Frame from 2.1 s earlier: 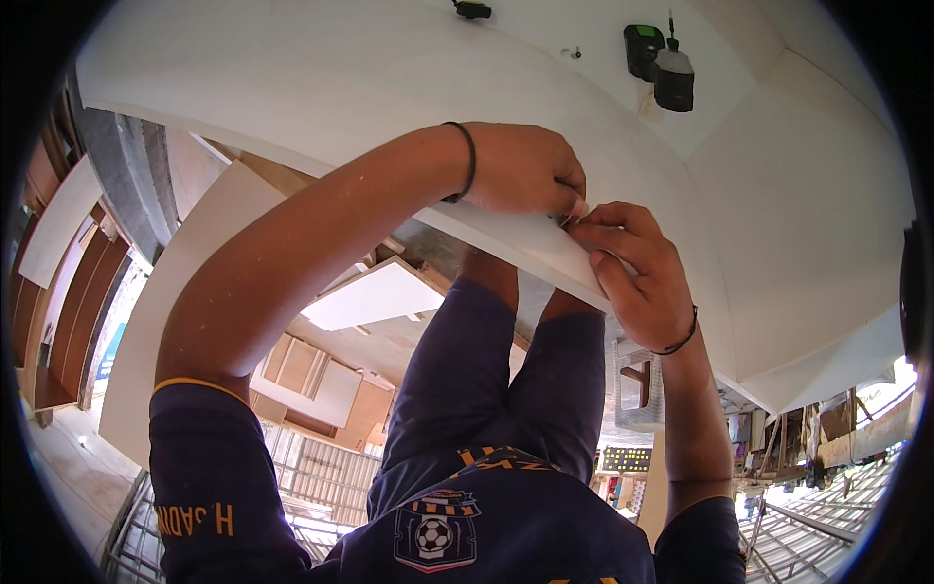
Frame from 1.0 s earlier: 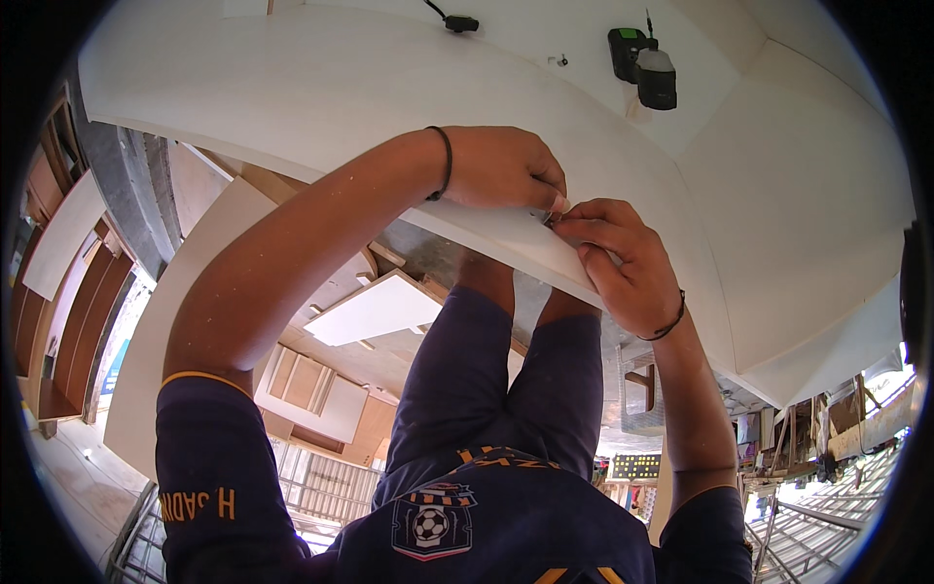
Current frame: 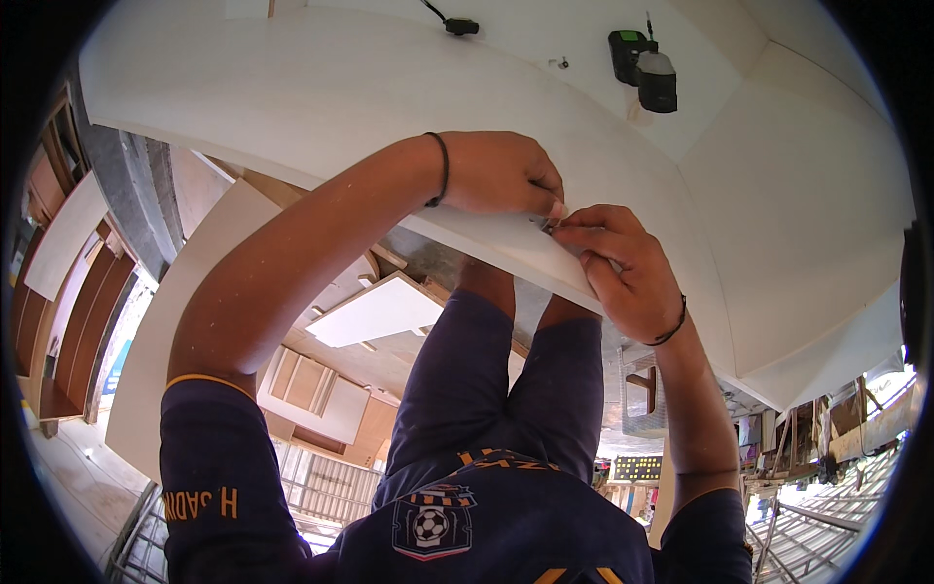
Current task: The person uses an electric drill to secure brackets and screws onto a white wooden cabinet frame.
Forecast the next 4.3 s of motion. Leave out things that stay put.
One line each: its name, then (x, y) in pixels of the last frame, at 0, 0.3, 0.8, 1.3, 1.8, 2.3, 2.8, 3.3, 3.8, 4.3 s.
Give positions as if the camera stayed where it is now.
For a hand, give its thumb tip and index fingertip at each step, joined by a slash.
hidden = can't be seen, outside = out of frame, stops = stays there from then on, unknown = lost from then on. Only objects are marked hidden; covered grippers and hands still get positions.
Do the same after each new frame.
black and green cordless drill: (648, 73) (648, 73) (648, 73) (666, 80) (703, 97) (841, 201) (808, 234) (769, 203) (745, 186) (737, 184)
small metal bracket: (544, 225) (547, 228) (559, 245) (568, 278) (566, 256) (582, 209) stops
left hand: (559, 215)/(547, 217) (560, 215)/(544, 219) (569, 227)/(553, 237) (573, 266)/(558, 274) (572, 239)/(560, 242) (592, 198)/(579, 203) stops
right hand: (597, 258)/(565, 236) (709, 129)/(698, 104) (660, 102)/(673, 81) (629, 86)/(655, 69) (667, 91)/(680, 77) (809, 181)/(832, 140) (780, 261)/(789, 213) (748, 237)/(729, 200) (731, 215)/(709, 190) (723, 214)/(708, 194)

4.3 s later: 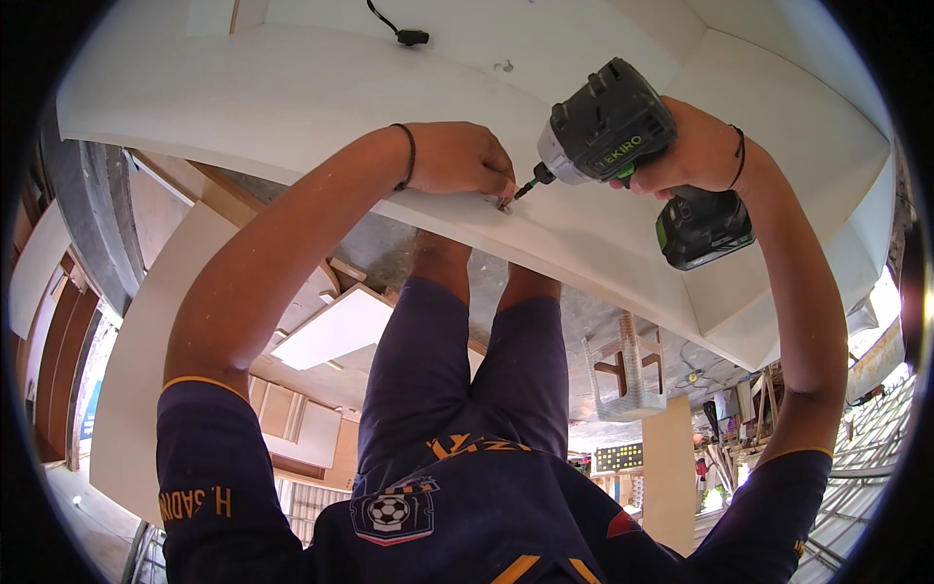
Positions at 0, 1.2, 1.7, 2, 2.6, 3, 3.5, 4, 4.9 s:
black and green cordless drill: (633, 149) (634, 160) (630, 162) (626, 160) (621, 161) (617, 159) (613, 156) (610, 146) (617, 148)

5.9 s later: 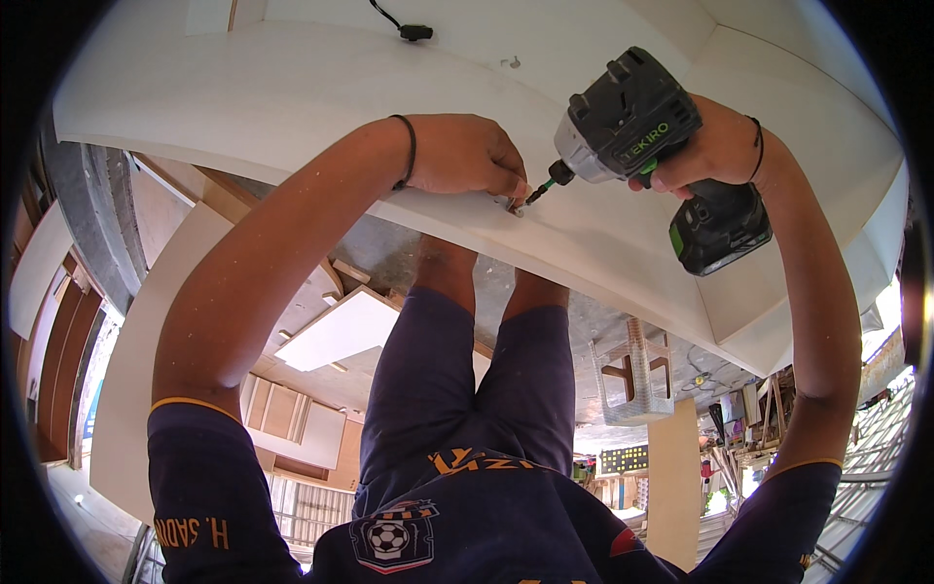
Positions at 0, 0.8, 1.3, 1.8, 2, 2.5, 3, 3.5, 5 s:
black and green cordless drill: (652, 145) (654, 147) (656, 148) (655, 147) (655, 149) (654, 148) (653, 146) (653, 152) (723, 164)
small metal bracket: (514, 209) (512, 206) (512, 208) (511, 208) (512, 208) (511, 209) (511, 210) (510, 210) (493, 181)
right hand: (664, 188)/(633, 157) (662, 188)/(638, 160) (665, 191)/(641, 165) (659, 190)/(635, 159) (662, 193)/(635, 162) (662, 192)/(632, 160) (662, 190)/(635, 161) (659, 194)/(634, 166) (700, 194)/(702, 157)

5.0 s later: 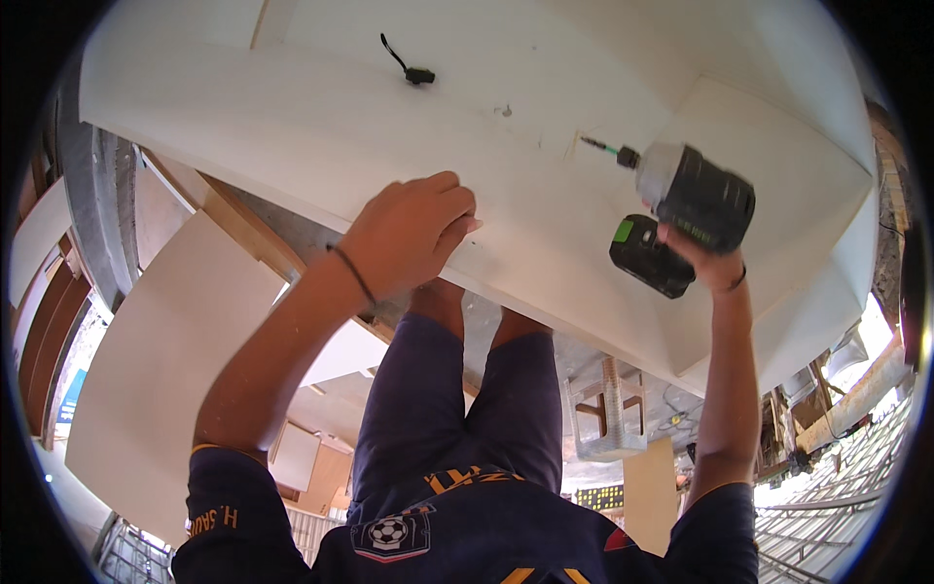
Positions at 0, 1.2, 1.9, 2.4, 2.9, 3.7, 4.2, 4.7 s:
black and green cordless drill: (683, 212) hidden hidden hidden (860, 347) hidden hidden hidden
small metal bracket: (476, 225) (554, 291) hidden hidden hidden hidden hidden hidden
left hand: (466, 227)/(460, 221) (592, 418)/(596, 397) (664, 359)/(664, 349) (779, 362)/(779, 353) (773, 352)/(763, 348) (837, 331)/(832, 315) (890, 291)/(882, 276) (835, 267)/(815, 260)
right hand: (661, 238)/(664, 206) (495, 443)/(501, 439) (665, 466)/(668, 460) (775, 428)/(778, 421) (873, 350)/(878, 339) unknown

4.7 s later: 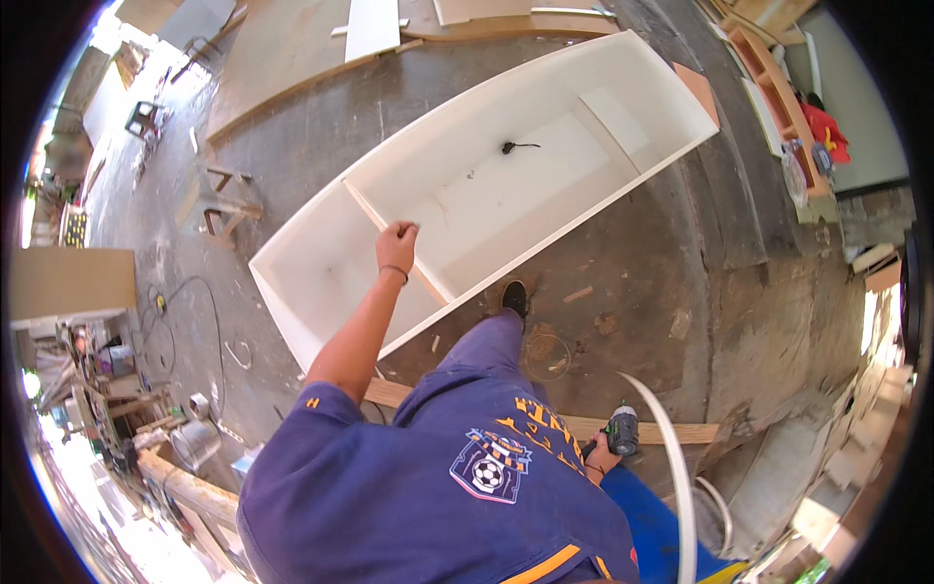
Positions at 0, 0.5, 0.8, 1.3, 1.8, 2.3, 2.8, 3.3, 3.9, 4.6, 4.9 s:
black and green cordless drill: (617, 435) (651, 207) (623, 213) (612, 245) (604, 254) (594, 254) hidden hidden (580, 256) stops
small metal bracket: hidden (425, 163) (411, 135) (403, 102) (410, 99) (421, 93) (420, 88) (532, 159) stops
white wooden shelf panel: (401, 248) (401, 248) (401, 248) (401, 248) (401, 248) (401, 248) (401, 248) (401, 248) (401, 248) (422, 252) (424, 247)
left hand: (417, 229)/(413, 229) (439, 143)/(437, 144) (432, 125)/(430, 125) (428, 113)/(425, 113) (429, 113)/(427, 112) (436, 109)/(433, 110) (438, 109)/(433, 107) (430, 108)/(426, 92) (334, 161)/(304, 149) (362, 206)/(364, 202) (373, 197)/(374, 194)
right hand: (597, 437)/(606, 428) (659, 285)/(667, 289) (638, 270)/(642, 271) (630, 272)/(632, 274) (629, 275)/(631, 277) (635, 283)/(637, 285) (645, 302)/(647, 304) (647, 304)/(649, 306) (649, 303)/(650, 305) (554, 235)/(555, 216) (461, 300)/(439, 272)

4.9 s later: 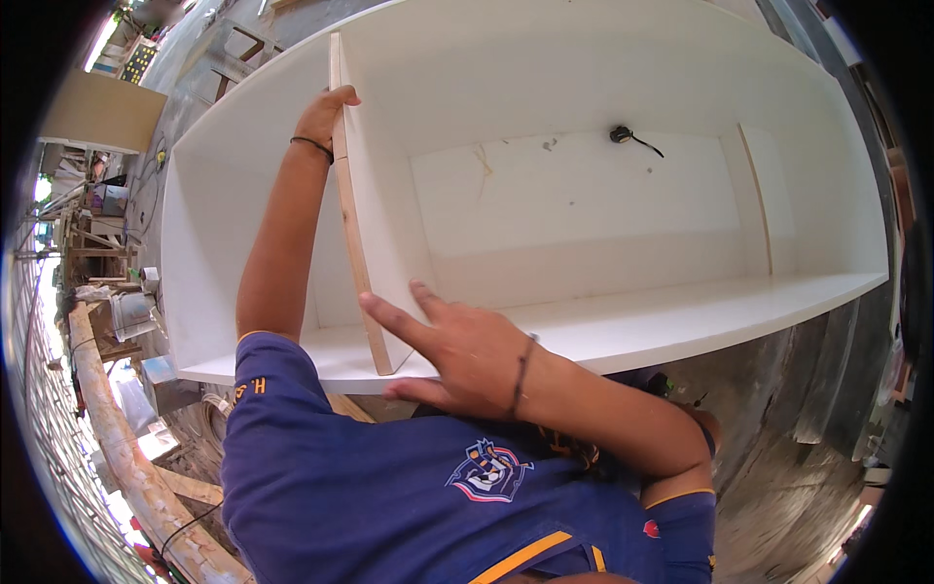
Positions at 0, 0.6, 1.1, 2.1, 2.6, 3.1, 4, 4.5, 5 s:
black and green cordless drill: (668, 388) (668, 388) (665, 397) (662, 404) (664, 409) (666, 413) hidden (613, 195) (595, 240)
white wooden shelf panel: (379, 219) (385, 205) (405, 206) (582, 174) stops
left hand: (354, 95)/(364, 93) (361, 96)/(360, 88) (341, 107)/(340, 94) (581, 167)/(592, 148) (572, 282)/(562, 271) outside (514, 20)/(488, 5) (503, 24)/(478, 2) (515, 11)/outside
right hand: (390, 382)/(375, 294) (367, 382)/(384, 350) (695, 358)/(712, 325) (646, 422)/(668, 414) (655, 419)/(671, 427) (668, 397)/(676, 401) unknown

